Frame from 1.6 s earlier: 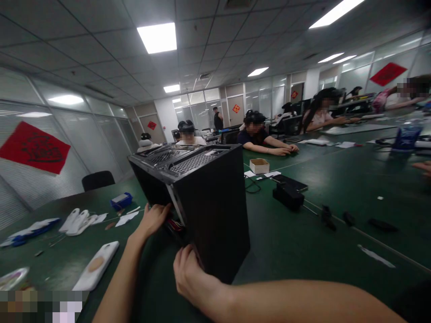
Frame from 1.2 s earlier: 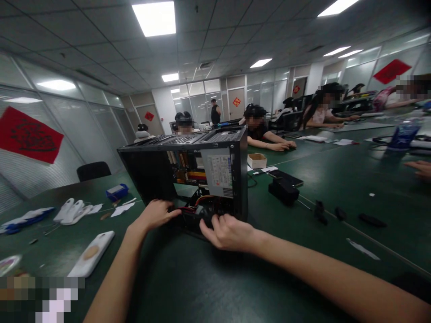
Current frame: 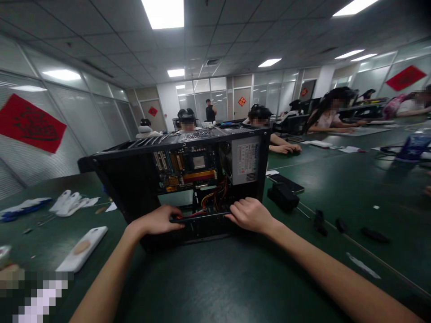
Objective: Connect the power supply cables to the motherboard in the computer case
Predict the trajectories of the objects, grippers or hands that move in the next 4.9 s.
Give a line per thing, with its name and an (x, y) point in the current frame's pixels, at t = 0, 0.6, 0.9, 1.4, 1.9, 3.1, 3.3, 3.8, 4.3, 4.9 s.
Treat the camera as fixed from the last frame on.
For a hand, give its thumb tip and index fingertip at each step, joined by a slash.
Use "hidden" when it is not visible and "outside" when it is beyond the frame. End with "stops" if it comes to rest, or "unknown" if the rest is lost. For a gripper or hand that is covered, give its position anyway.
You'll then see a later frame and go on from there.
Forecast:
multicolored power supply cable bundle: (211, 198) (211, 198) (209, 199) (209, 198) (200, 200) (203, 199) (203, 199) (200, 200) (202, 200) (204, 200)
left hand: (185, 226)/(185, 222) (184, 213)/(182, 217) (183, 213)/(182, 200) (179, 208)/(179, 198) (191, 198)/(189, 187) (197, 192)/(197, 185) (197, 192)/(197, 186) (198, 191)/(200, 185) (198, 195)/(202, 183) (200, 198)/(203, 184)
right hand: (227, 213)/(236, 212) (227, 214)/(236, 214) (228, 213)/(236, 213) (228, 214)/(235, 213) (208, 210)/(205, 198) (203, 189)/(201, 185) (200, 192)/(198, 188) (200, 194)/(199, 188) (202, 191)/(201, 186) (202, 191)/(202, 186)

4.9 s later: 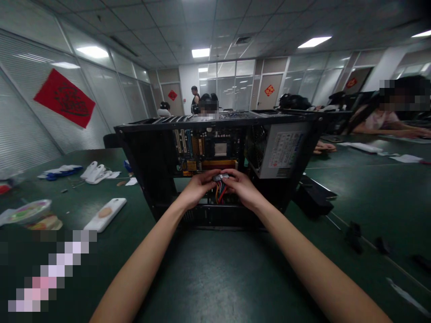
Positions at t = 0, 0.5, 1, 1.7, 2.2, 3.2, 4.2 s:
left hand: (218, 185)/(222, 171) (222, 187)/(224, 174) (227, 196)/(229, 174) (226, 198)/(228, 177) (226, 199)/(229, 178) (226, 198)/(227, 177) (216, 183)/(221, 178)
right hand: (221, 179)/(221, 174) (220, 183)/(220, 171) (227, 190)/(218, 172) (226, 191)/(215, 173) (225, 194)/(215, 175) (224, 194)/(214, 174) (222, 182)/(223, 171)

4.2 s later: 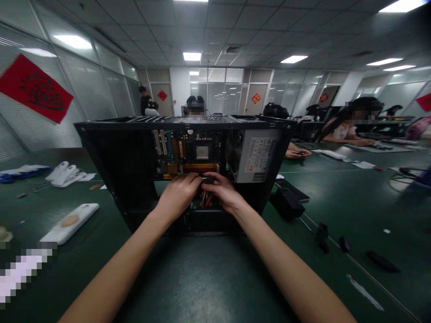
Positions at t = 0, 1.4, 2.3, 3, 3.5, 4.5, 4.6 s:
multicolored power supply cable bundle: (207, 195) (202, 194) (200, 194) (198, 193) stops
left hand: (196, 188)/(201, 183) (194, 184)/(197, 182) (194, 182)/(190, 181) (195, 186)/(193, 191) (196, 186)/(193, 191) (195, 180)/(192, 184) (195, 180)/(193, 184)
right hand: (202, 187)/(203, 175) (211, 190)/(210, 187) (210, 192)/(208, 189) (206, 184)/(204, 183) (205, 184)/(203, 182) (210, 183)/(205, 182) (211, 182)/(206, 182)

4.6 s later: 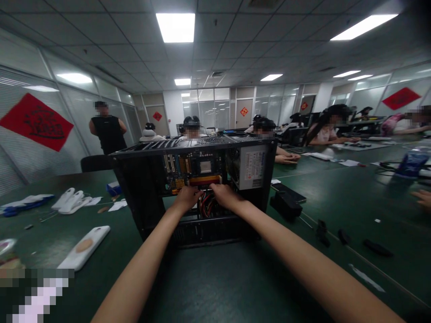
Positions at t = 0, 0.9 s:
multicolored power supply cable bundle: (207, 202) (217, 203)
left hand: (203, 192)/(200, 196) (200, 211)/(199, 213)
right hand: (217, 193)/(212, 193) (234, 209)/(237, 209)

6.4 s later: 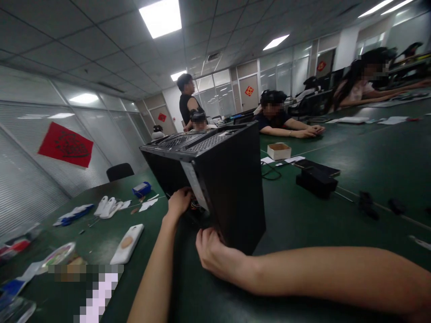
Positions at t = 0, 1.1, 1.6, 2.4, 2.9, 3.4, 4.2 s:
black computer case: (205, 184) (210, 176) (209, 175) stops
multicolored power supply cable bundle: (196, 206) (196, 206) (196, 206) (219, 196) (213, 190) (213, 186) (216, 199)
left hand: (193, 191)/(191, 191) (216, 199)/(212, 204) (212, 199)/(210, 207) (212, 199)/(210, 206) (212, 199)/(210, 206) (212, 194)/(205, 183) (211, 196)/(206, 186)
right hand: (199, 256)/(200, 237) (249, 198)/(258, 195) (249, 198)/(258, 195) (223, 196)/(227, 193) (208, 191)/(211, 192) (213, 178)/(213, 182) (208, 191)/(213, 198)

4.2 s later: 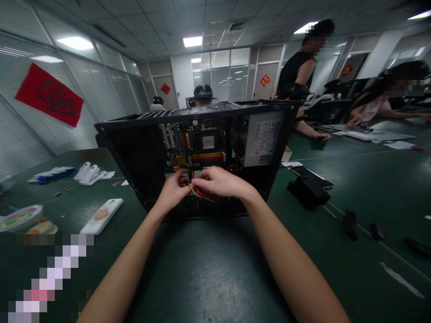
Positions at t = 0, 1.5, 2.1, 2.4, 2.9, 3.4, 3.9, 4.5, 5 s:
multicolored power supply cable bundle: (201, 189) (203, 191) (206, 184) stops
left hand: (195, 186)/(193, 175) (197, 184)/(197, 179) (190, 176)/(187, 173) (187, 174)/(186, 173) (201, 171)/(202, 169) (201, 172)/(201, 169) (206, 174)/(202, 177) (202, 176)/(203, 178) (202, 175)/(204, 176)
right hand: (192, 182)/(196, 190) (201, 178)/(189, 174) (207, 175)/(212, 172) (217, 168)/(216, 164) (216, 173)/(216, 170) (216, 175)/(216, 172) (218, 175)/(214, 173) (212, 170)/(210, 169) (214, 171)/(212, 170)

